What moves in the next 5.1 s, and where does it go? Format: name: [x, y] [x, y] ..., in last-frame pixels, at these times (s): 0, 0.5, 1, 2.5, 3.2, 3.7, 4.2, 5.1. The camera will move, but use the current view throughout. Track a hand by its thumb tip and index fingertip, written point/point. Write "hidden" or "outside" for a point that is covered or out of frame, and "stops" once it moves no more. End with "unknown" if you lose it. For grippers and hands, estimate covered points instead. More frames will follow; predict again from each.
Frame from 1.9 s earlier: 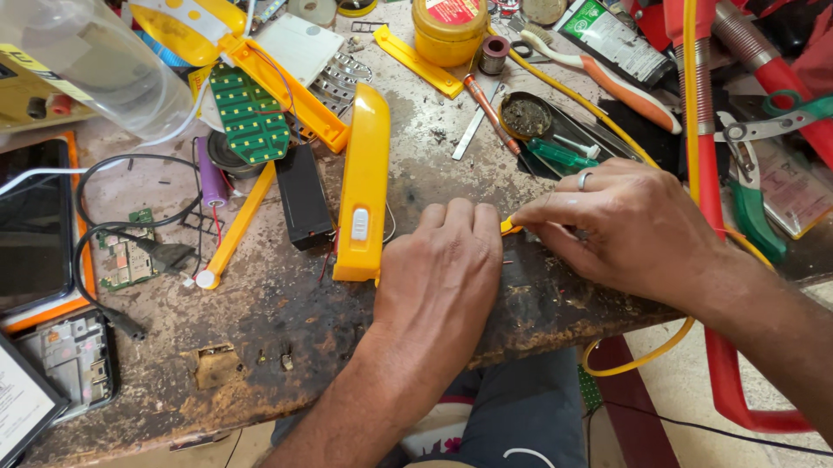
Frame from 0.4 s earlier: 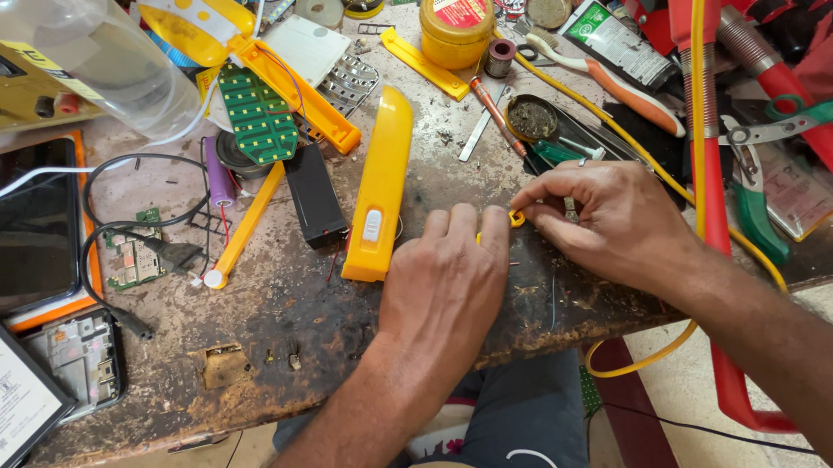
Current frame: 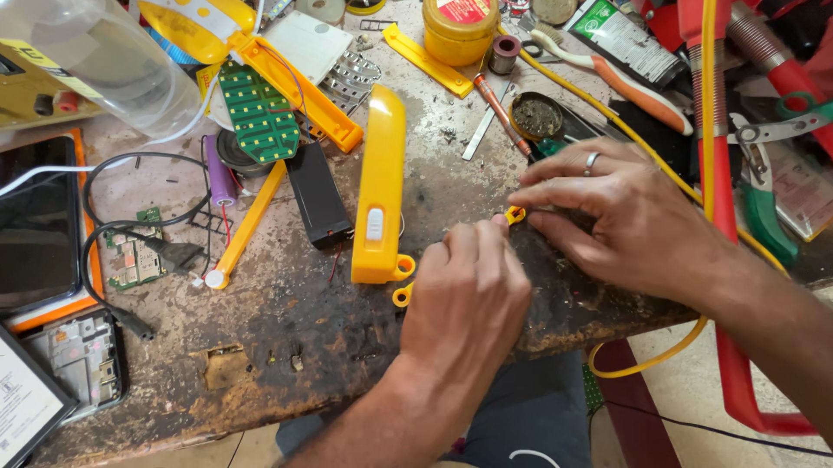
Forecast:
yellow plastic lamp base: [380, 186] [380, 186] [380, 186] [366, 171] [353, 166] stops
yellow lamp arm with red wire: [456, 257] [452, 260] [450, 261] [442, 246] [430, 253] [424, 255] [428, 250] [442, 245]
left hand: [498, 249]/[487, 231] [487, 296]/[468, 253] [409, 334]/[398, 313] [407, 256]/[416, 236] [397, 250]/[410, 227] [391, 270]/[404, 242] stops
right hand: [534, 222]/[516, 202] [532, 245]/[502, 227] [525, 266]/[483, 236] [467, 247]/[451, 229] [473, 257]/[440, 237] [473, 257]/[439, 243] [478, 259]/[439, 244] [472, 266]/[429, 255]

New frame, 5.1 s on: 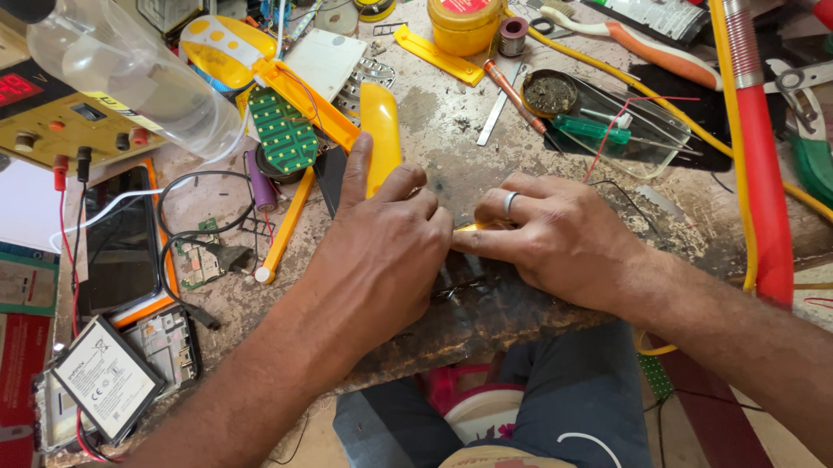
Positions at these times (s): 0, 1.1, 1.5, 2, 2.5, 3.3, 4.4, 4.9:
yellow plastic lamp base: [380, 161] [392, 172] [385, 160] [417, 172] [411, 171] [425, 163] [401, 153] [398, 147]
yellow lamp arm with red wire: [467, 229] [468, 232] [459, 225] [464, 181] [472, 106] [469, 143] [512, 155] [530, 190]
left hand: [423, 253]/[432, 228] [428, 277]/[415, 175] [428, 273]/[434, 202] [447, 215]/[399, 168] [438, 206]/[384, 177] [438, 209]/[393, 183] [432, 210]/[395, 180] [443, 223]/[425, 190]
right hand: [500, 247]/[455, 239] [485, 239]/[472, 219] [496, 228]/[464, 214] [518, 203]/[471, 186] [476, 200]/[442, 197] [520, 26]/[514, 41] [622, 2]/[591, 36] [506, 221]/[536, 178]

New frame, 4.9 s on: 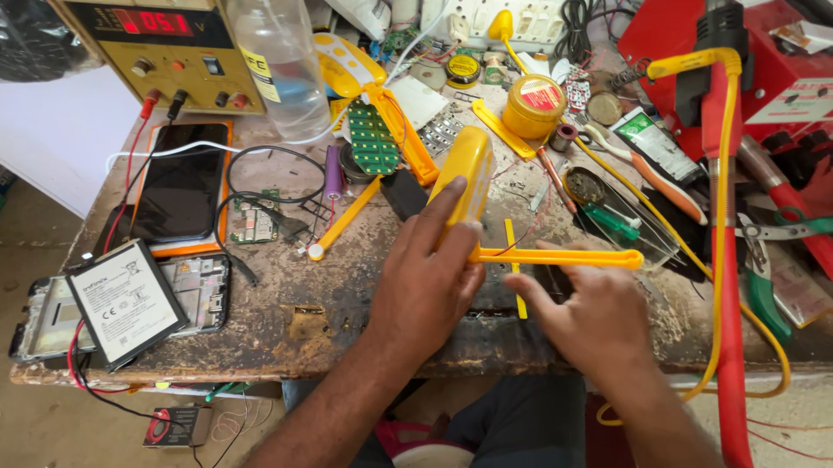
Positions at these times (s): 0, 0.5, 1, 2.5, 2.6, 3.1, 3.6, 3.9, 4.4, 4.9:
yellow plastic lamp base: [461, 192] [470, 166] [478, 186] [500, 207] [496, 208] [476, 198] stops
yellow lamp arm with red wire: [557, 257] [563, 267] [528, 274] [559, 316] [568, 312] [564, 287] [560, 286] [561, 286] [562, 279] [567, 273]
thin yellow cover strip: [515, 269] [697, 210] hidden hidden hidden hidden hidden hidden hidden hidden
left hand: [474, 265]/[474, 232] [478, 240]/[473, 230] [480, 260]/[483, 241] [489, 298]/[493, 289] [488, 293]/[492, 284] [478, 275]/[488, 262] [476, 274]/[483, 259] [479, 275]/[487, 260] [481, 271]/[490, 250] [482, 270]/[490, 248]
right hand: [517, 282]/[548, 255] [702, 245]/[713, 237] [533, 279]/[535, 258] [554, 307]/[524, 279] [567, 303]/[546, 283] [653, 307]/[635, 285] [641, 310]/[629, 285] [639, 315]/[638, 287] [643, 302]/[646, 277] [636, 299]/[652, 288]

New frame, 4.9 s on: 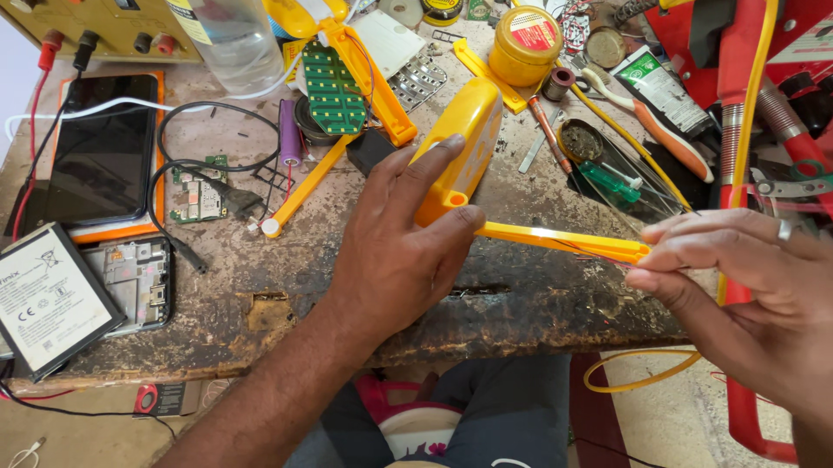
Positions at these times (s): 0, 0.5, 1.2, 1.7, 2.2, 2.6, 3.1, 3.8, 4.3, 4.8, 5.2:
yellow plastic lamp base: [457, 151] [455, 150] [460, 150] [460, 152] [458, 150] [458, 150] [469, 159] [478, 166] [486, 172] [484, 170] [471, 163]
yellow lamp arm with red wire: [560, 241] [557, 239] [560, 239] [556, 241] [565, 230] [566, 233] [570, 252] [554, 257] [557, 267] [551, 263] [545, 264]
black rectangular battery: [372, 153] [372, 153] [372, 153] [372, 153] [372, 153] [372, 153] [372, 153] [372, 153] [372, 153] [372, 153] [383, 177]
left hand: [465, 238]/[474, 215] [463, 239]/[472, 215] [466, 239]/[475, 215] [467, 237]/[476, 216] [467, 233]/[474, 212] [467, 235]/[475, 212] [472, 250]/[487, 227] [477, 255]/[494, 236] [487, 263]/[500, 244] [486, 260]/[496, 244] [479, 254]/[469, 254]
right hand: [635, 268]/[653, 256] [643, 252]/[657, 244] [664, 260]/[635, 231] [626, 253]/[632, 227] [674, 229]/[658, 204] [680, 244]/[645, 214] [595, 268]/[621, 240] [584, 277]/[559, 244] [575, 272]/[573, 256] [573, 276]/[568, 252] [553, 279]/[550, 249]

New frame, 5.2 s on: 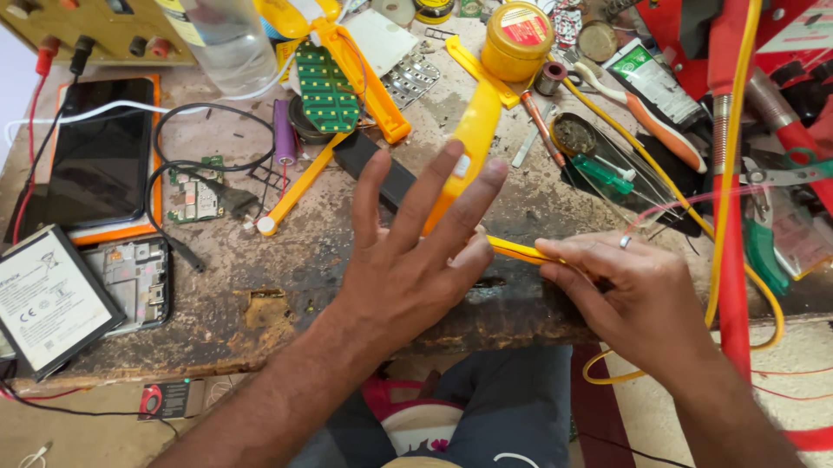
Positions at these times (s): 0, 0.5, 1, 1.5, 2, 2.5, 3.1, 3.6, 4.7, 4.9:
yellow plastic lamp base: [463, 159] [442, 169] [448, 167] [448, 162] [444, 163] [443, 162] [438, 162] stops
metal tweezers: hidden [602, 189] [662, 218] [729, 87] [628, 325] [606, 318] [632, 276] [641, 286] [624, 296] [636, 295]
left hand: [473, 248]/[463, 248] [468, 275]/[473, 254] [463, 268]/[475, 251] [468, 263]/[476, 248] [467, 266]/[470, 255] [462, 264]/[465, 258] stops
right hand: [548, 272]/[544, 242] [555, 260]/[563, 239] [684, 182]/[680, 159] [704, 145]/[714, 109] [561, 296]/[579, 285] [554, 290]/[563, 274] [569, 275]/[578, 255] [580, 278]/[591, 258] [567, 281]/[574, 265] [575, 282]/[584, 265]

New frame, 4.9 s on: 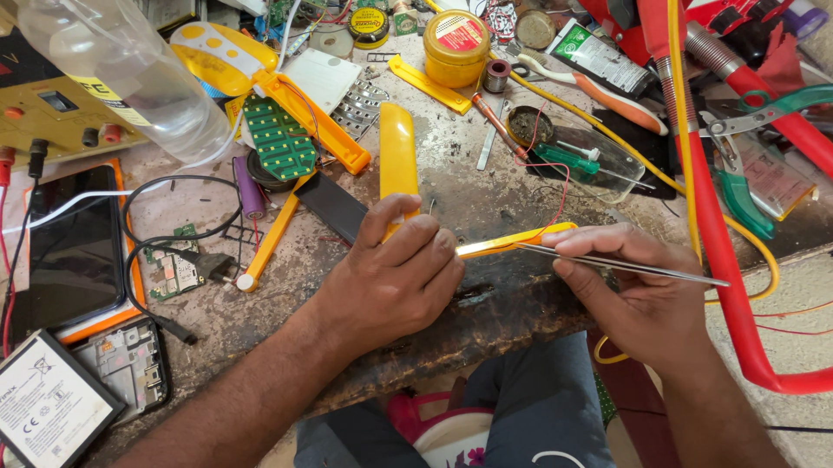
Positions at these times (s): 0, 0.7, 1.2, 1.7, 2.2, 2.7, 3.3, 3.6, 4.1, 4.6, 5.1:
metal tweezers: [623, 265] [592, 301] [628, 271] [612, 277] [601, 285] [608, 278] [650, 258] [608, 246] [625, 214] [616, 219] [590, 221]
left hand: [444, 270]/[447, 261] [447, 275]/[446, 263] [448, 272]/[448, 264] [449, 271]/[448, 263] [449, 271]/[449, 262] [452, 272]/[453, 262] [451, 268]/[466, 247] [452, 270]/[467, 249] stops
right hand: [561, 265]/[565, 248] [548, 277]/[542, 262] [566, 270]/[569, 255] [553, 272]/[555, 257] [543, 267]/[546, 259] [546, 266]/[546, 255] [588, 262]/[594, 251] [587, 255]/[565, 235] [600, 239]/[601, 223] [588, 232]/[590, 234] [584, 255]/[534, 202]

